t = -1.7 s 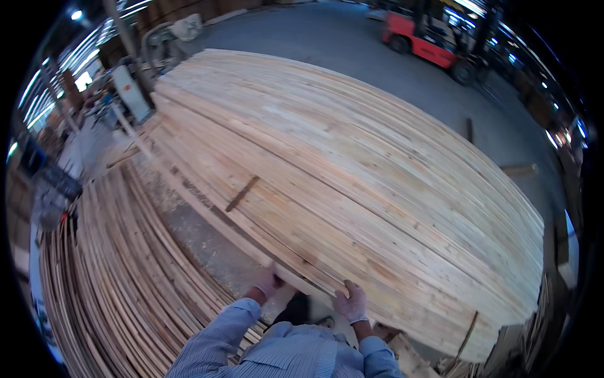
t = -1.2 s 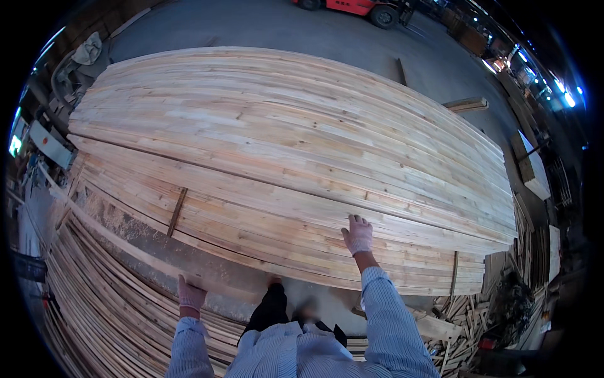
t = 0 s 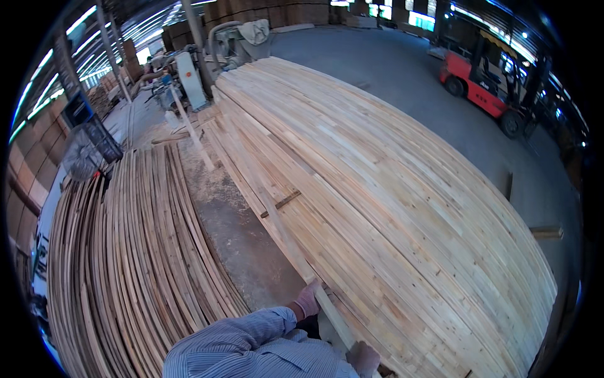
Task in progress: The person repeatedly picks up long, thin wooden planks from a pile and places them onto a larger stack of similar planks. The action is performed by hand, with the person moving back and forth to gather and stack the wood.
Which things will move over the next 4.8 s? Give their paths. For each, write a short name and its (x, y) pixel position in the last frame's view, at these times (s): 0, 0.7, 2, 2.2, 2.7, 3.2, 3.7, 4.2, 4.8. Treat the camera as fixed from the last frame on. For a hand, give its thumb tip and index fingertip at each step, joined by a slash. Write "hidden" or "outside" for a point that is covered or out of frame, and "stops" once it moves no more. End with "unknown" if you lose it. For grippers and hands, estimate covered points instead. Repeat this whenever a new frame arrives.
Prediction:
long thin wooden plank: (283, 236) (262, 239) (251, 241) (249, 241) (250, 245) (247, 246) (260, 245) stops
left hand: (317, 278)/(324, 285) (301, 289)/(311, 292) (314, 311)/(323, 314) (304, 297)/(313, 301) (295, 299)/(303, 303) (296, 300)/(303, 304) (289, 278)/(297, 281) (285, 270)/(291, 275) (313, 318)/(322, 322)
right hand: (354, 350)/(362, 347) (367, 368)/(374, 362) (324, 346)/(338, 333) (343, 356)/(356, 348) outside/(380, 374) (339, 349)/(348, 344) outside outside (318, 324)/(327, 318)

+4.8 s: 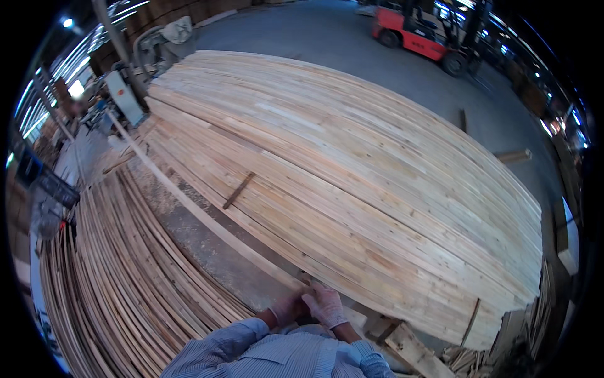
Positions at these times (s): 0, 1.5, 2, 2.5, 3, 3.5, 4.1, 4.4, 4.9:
long thin wooden plank: (226, 236) (105, 134) (105, 134) (105, 134) hidden hidden hidden hidden hidden
long thin wooden plank: hidden (279, 132) (222, 220) (218, 242) (200, 269) (183, 276) (188, 280) (174, 283) (178, 282)
left hand: (301, 291)/(311, 292) (262, 267)/(270, 271) (303, 260)/(308, 262) (308, 272)/(311, 274) (273, 265)/(276, 267) (263, 260)/(269, 263) (282, 275)/(289, 276) (264, 268)/(274, 270) (248, 268)/(266, 267)
right hand: (307, 295)/(314, 286) (388, 249)/(392, 248) (365, 321)/(369, 316) (404, 355)/(407, 352) (387, 333)/(392, 329) (366, 325)/(370, 317) (360, 315)/(363, 306) (367, 318)/(372, 311) (369, 321)/(376, 316)

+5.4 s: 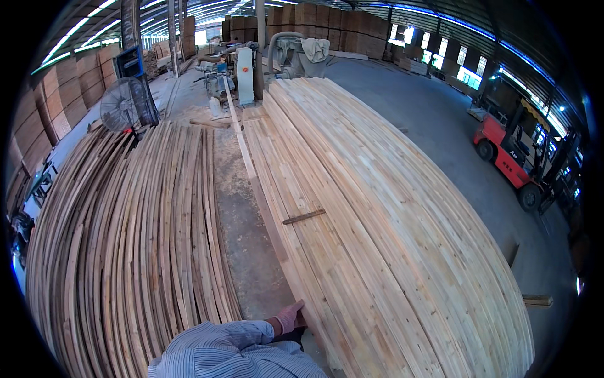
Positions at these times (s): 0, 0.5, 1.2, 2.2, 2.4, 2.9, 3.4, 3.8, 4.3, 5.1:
long thin wooden plank: (281, 253) (284, 241) (313, 224) (332, 160) (332, 160) (332, 160) (332, 160) (332, 160) hidden hidden
long thin wooden plank: hidden hidden hidden (361, 246) (364, 244) (304, 249) (299, 247) (282, 241) (267, 241) (273, 241)
left hand: (302, 301)/(307, 305) (285, 261)/(290, 265) (317, 312)/(320, 316) (267, 298)/(265, 301) (278, 298)/(279, 302) (324, 320)/(326, 319) (323, 313)/(324, 317) (309, 307)/(310, 311) (291, 285)/(293, 288) (301, 297)/(306, 300)
right hand: (342, 375)/(348, 377) outside (331, 331)/(340, 327) (407, 324)/(414, 322) (406, 329)/(412, 328) (339, 365)/(342, 365) outside outside outside (327, 365)/(340, 359)

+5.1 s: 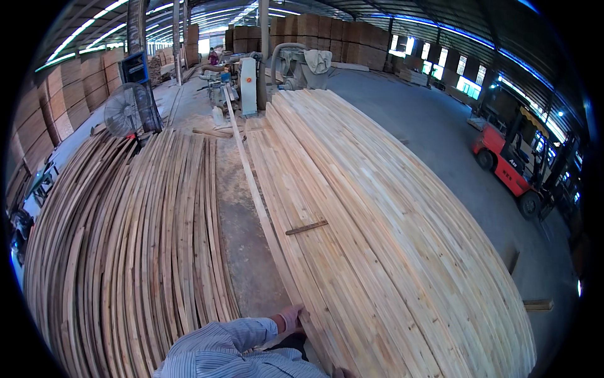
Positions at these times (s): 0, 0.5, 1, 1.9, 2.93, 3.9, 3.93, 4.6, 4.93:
long thin wooden plank: (276, 250) (260, 247) (269, 248) (287, 284) (285, 267) (280, 252) (284, 250) (313, 274) (319, 284)
left hand: (304, 306)/(308, 309) (295, 306)/(298, 309) (306, 340)/(308, 338) (294, 336)/(294, 335) (301, 346)/(301, 336) (309, 301)/(314, 309) (310, 296)/(315, 304) (310, 320)/(318, 327) (313, 333)/(314, 339)
right hand: (330, 372)/(343, 366) outside outside outside outside outside outside outside (327, 362)/(330, 365)

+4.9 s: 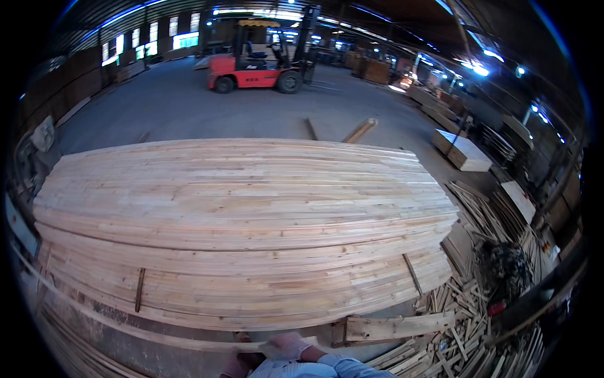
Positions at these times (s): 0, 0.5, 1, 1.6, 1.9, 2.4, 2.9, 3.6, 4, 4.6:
long thin wooden plank: (160, 338) (107, 318) (71, 289) hidden hidden hidden hidden hidden hidden hidden
long thin wooden plank: hidden hidden (236, 253) (253, 257) (248, 256) (243, 258) (244, 312) (153, 317) (147, 334) (147, 329)
left hand: (235, 345)/(242, 346) (173, 342)/(174, 342) (179, 300)/(169, 293) (224, 269)/(219, 256) (222, 264)/(220, 253) (220, 259)/(219, 258) (217, 304)/(216, 299) (244, 345)/(243, 343) (213, 348)/(211, 346) (164, 335)/(158, 332)
right hand: (267, 348)/(274, 343) (301, 345)/(305, 342) (290, 345)/(296, 344) (303, 358)/(304, 363) (302, 359)/(304, 363) (303, 357)/(305, 360) (331, 328)/(345, 315) (361, 335)/(363, 322) (373, 335)/(372, 326) (343, 330)/(346, 323)

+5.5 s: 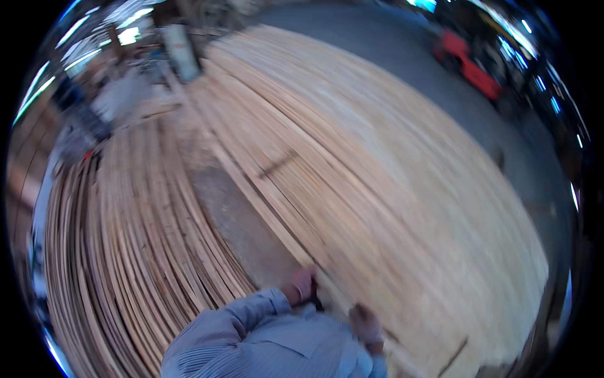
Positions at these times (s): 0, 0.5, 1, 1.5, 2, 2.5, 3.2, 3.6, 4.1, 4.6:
long thin wooden plank: (278, 227) (344, 282) (326, 290) (285, 229) (263, 206) (270, 208) (243, 179) (218, 158) (211, 129) (211, 129)
long thin wooden plank: hidden hidden hidden hidden hidden hidden (367, 195) (367, 195) (355, 185) (305, 142)
left hand: (319, 270)/(322, 270) (296, 244)/(310, 247) (312, 254)/(316, 248) (305, 242)/(321, 247) (273, 214)/(288, 215) (297, 249)/(316, 254) (266, 209)/(272, 213) (237, 191)/(247, 199) (233, 236)/(239, 243) (274, 251)/(276, 254)
right hand: (352, 312)/(356, 309) outside outside outside/(436, 373) outside/(444, 373) (366, 331)/(374, 324) (378, 301)/(390, 296) (390, 254)/(403, 245) (401, 244)/(409, 234) (400, 246)/(406, 245)

